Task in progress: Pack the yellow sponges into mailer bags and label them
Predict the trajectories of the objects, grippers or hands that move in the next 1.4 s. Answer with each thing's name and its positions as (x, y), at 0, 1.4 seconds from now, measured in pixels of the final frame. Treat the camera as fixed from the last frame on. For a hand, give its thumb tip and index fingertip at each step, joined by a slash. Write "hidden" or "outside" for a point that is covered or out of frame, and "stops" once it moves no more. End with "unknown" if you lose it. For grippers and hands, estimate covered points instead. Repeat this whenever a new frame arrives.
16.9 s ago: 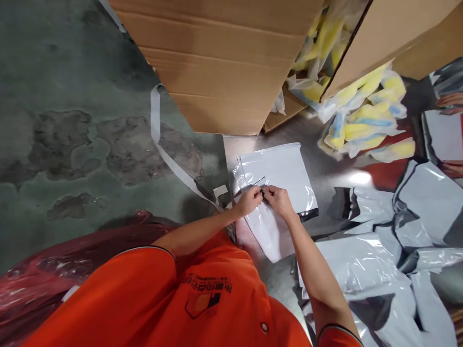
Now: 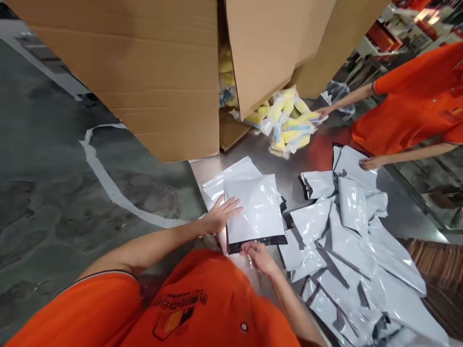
left hand: (228, 218)/(244, 209) (222, 204)/(222, 205)

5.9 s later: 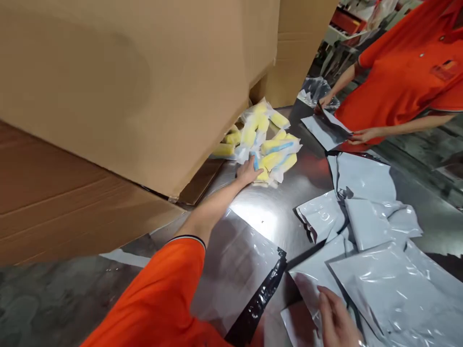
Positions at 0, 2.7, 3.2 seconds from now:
white mailer bag: (235, 275) (231, 293) (238, 257)
left hand: (258, 168)/(250, 158) (194, 328)/(214, 319) unknown
right hand: (323, 302)/(321, 293) (261, 288)/(263, 266) (291, 297)/(289, 279)

